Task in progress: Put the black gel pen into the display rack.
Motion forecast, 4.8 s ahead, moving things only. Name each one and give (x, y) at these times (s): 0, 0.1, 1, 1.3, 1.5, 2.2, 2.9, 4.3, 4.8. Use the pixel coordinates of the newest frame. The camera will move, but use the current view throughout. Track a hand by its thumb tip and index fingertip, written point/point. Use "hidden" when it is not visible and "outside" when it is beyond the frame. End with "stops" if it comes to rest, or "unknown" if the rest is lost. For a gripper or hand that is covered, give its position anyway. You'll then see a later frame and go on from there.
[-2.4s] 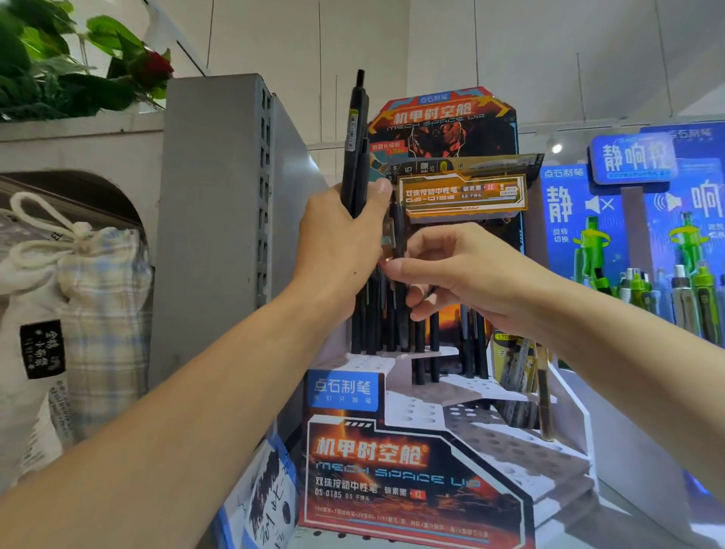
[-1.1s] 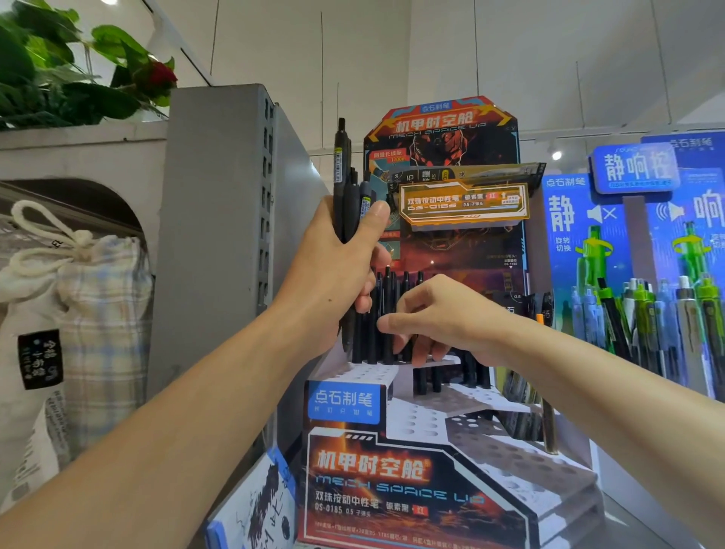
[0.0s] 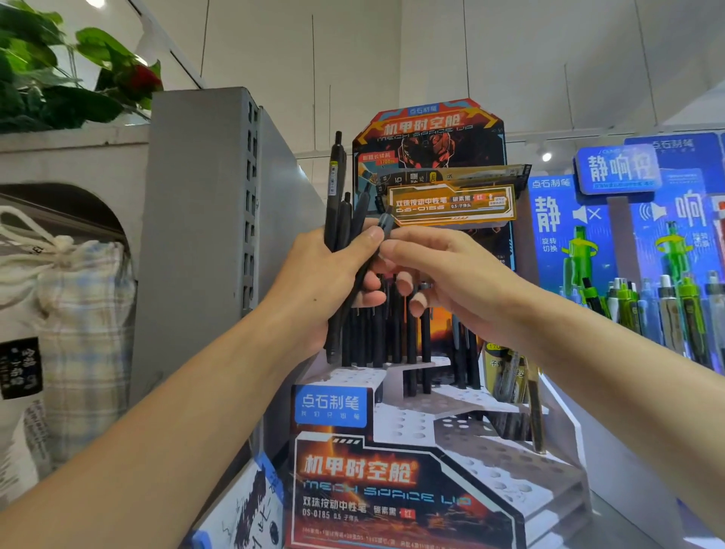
bunch of black gel pens: (340, 226) (341, 218) (339, 205) (335, 200) (335, 205) stops
black gel pen: (361, 275) (364, 270) (372, 290) (359, 302) (355, 314) (347, 320) hidden hidden hidden
black gel pen: hidden hidden hidden hidden hidden hidden (376, 277) (364, 304) (361, 319)
left hand: (375, 228)/(383, 224) (377, 222)/(386, 212) (356, 202)/(364, 202) (350, 203)/(366, 210) (347, 203)/(353, 203) (341, 202)/(359, 204) (368, 219)/(359, 213) (351, 201)/(362, 211) (351, 205)/(370, 229)
right hand: (383, 248)/(371, 257) (385, 236)/(368, 242) (385, 250)/(377, 260) (369, 264)/(366, 274) (365, 271)/(355, 274) (342, 299)/(346, 278) (373, 215)/(354, 227) (354, 262)/(371, 249) (350, 284)/(366, 265)

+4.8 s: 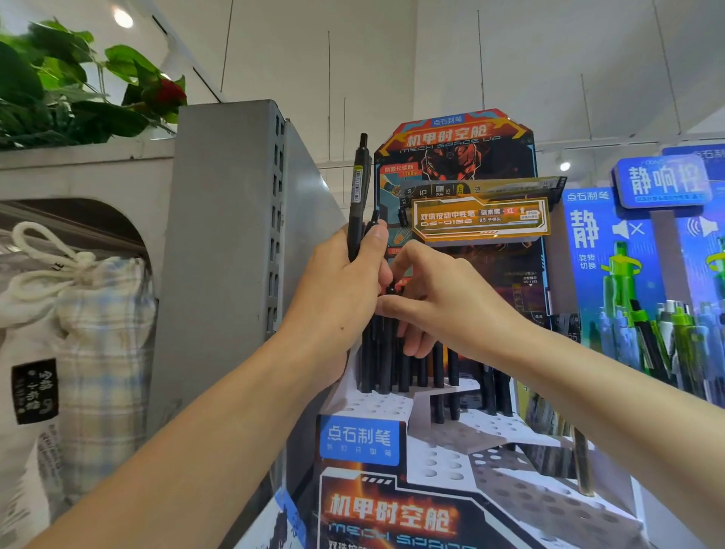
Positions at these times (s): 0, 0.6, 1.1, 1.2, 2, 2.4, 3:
bunch of black gel pens: (357, 221) (352, 223) (368, 230) (372, 230) (365, 229) (372, 226) (368, 231)
black gel pen: hidden hidden (395, 309) (394, 309) (414, 324) (422, 341) (420, 342)
left hand: (378, 221)/(398, 245) (378, 216)/(395, 216) (403, 218)/(422, 227) (402, 217)/(415, 222) (389, 225)/(405, 264) (383, 230)/(396, 279) (376, 244)/(390, 281)
right hand: (375, 302)/(391, 282) (396, 264)/(396, 260) (394, 274)/(374, 263) (393, 277)/(379, 270) (403, 309)/(422, 298) (389, 333)/(417, 322) (385, 343)/(415, 347)

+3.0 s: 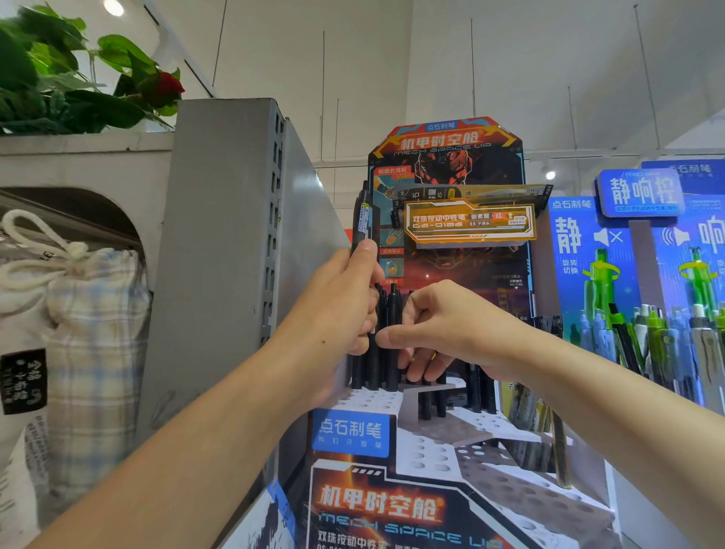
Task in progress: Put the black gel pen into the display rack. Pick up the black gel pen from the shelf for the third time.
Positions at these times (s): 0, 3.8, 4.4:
left hand: (371, 243)/(383, 279) outside outside
right hand: (375, 340)/(405, 344) (359, 314)/(373, 337) (447, 321)/(458, 349)

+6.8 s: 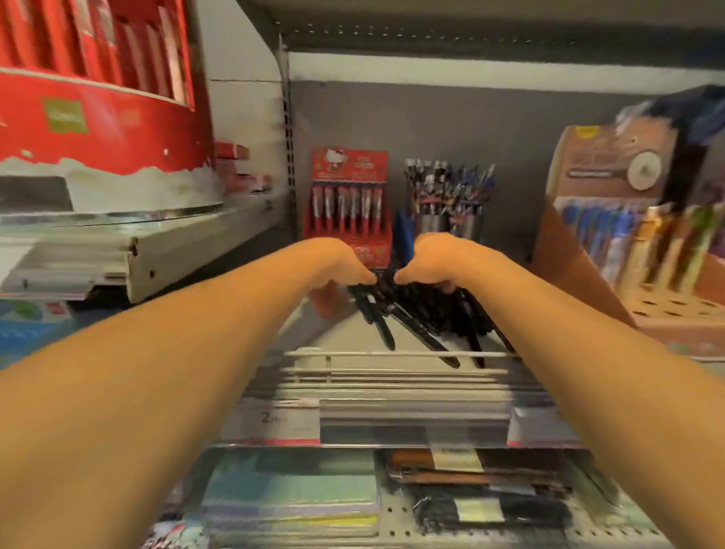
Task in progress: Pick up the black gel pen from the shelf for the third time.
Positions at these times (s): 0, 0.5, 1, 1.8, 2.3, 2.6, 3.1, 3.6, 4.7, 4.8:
bunch of black gel pens: (379, 311) (379, 311) (386, 299) (385, 258) (388, 274) (382, 275) (351, 210) (363, 201) (406, 224) (407, 227)
left hand: (374, 276)/(350, 286) (393, 288)/(369, 298) (388, 287)/(371, 288) (386, 267)/(384, 275) (415, 262)/(412, 246) (406, 253)/(404, 245) (363, 204)/(367, 199) (366, 207)/(374, 200) (430, 242)/(424, 220) (429, 238)/(425, 219)
right hand: (395, 278)/(418, 263) (398, 286)/(421, 277) (399, 285)/(422, 277) (416, 258)/(417, 257) (419, 220)/(419, 224) (461, 202)/(451, 209) (362, 256)/(370, 267) (388, 236)/(389, 243) (400, 226)/(388, 229) (399, 223)/(389, 228)

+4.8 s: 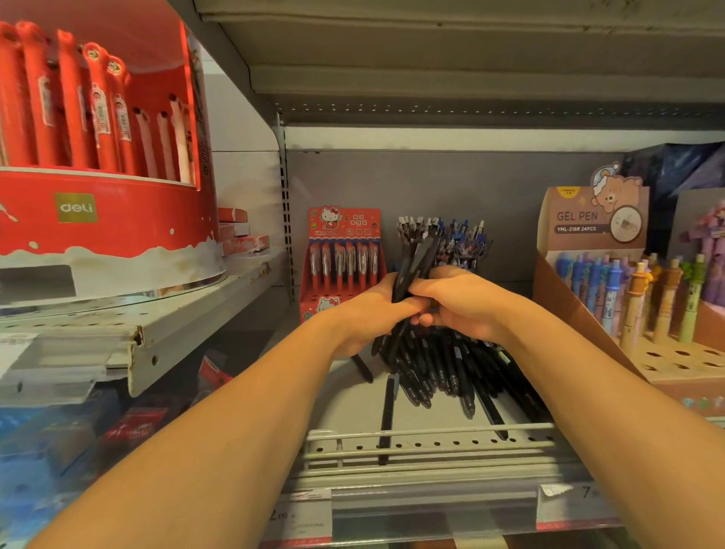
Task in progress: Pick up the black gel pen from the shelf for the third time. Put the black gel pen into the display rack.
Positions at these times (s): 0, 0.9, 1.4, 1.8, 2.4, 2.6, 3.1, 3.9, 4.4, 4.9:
bunch of black gel pens: (408, 289) (367, 314) (366, 327) (360, 274) (297, 208) (155, 139) hidden hidden hidden outside
black gel pen: (387, 419) (387, 419) (407, 403) (407, 332) (403, 249) (293, 201) hidden hidden hidden outside
left hand: (430, 298)/(424, 278) (360, 344)/(347, 347) (359, 350)/(351, 355) (367, 292)/(358, 303) (325, 228)/(322, 238) (205, 183)/(204, 202) unknown
right hand: (399, 283)/(389, 289) (372, 362)/(411, 375) (388, 381)/(411, 384) (398, 317)/(402, 317) (364, 242)/(375, 244) (277, 199)/(281, 199) unknown

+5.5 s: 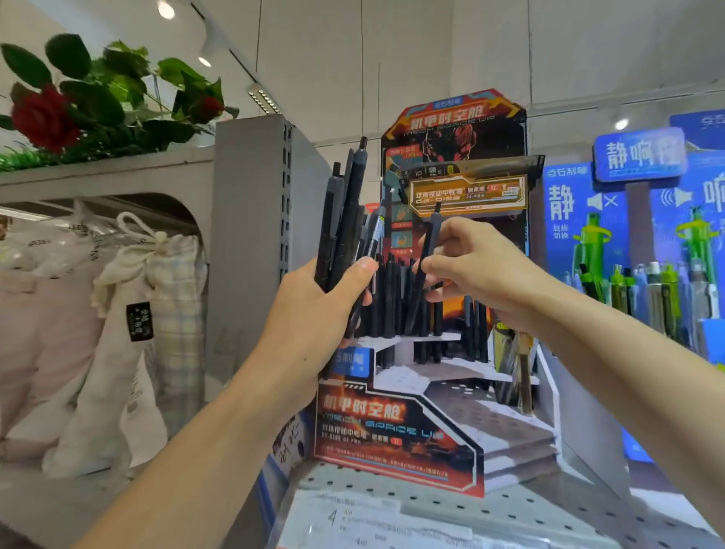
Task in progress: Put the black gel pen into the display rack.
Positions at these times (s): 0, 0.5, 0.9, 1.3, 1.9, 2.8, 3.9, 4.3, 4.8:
bunch of black gel pens: (346, 238) (333, 238) (337, 245) (337, 245) (337, 243) (330, 245) (331, 250) (340, 252) (333, 242)
black gel pen: (424, 266) (386, 271) (379, 288) (373, 297) (379, 301) hidden hidden hidden hidden
black gel pen: hidden hidden hidden hidden hidden (404, 263) (389, 299) (392, 302) hidden
right hand: (424, 263)/(423, 242) (385, 268)/(386, 254) (382, 287)/(380, 274) (369, 274)/(376, 287) (372, 298)/(384, 313) (401, 237)/(409, 245) (378, 288)/(394, 295) (375, 289)/(396, 303) (369, 248)/(366, 259)

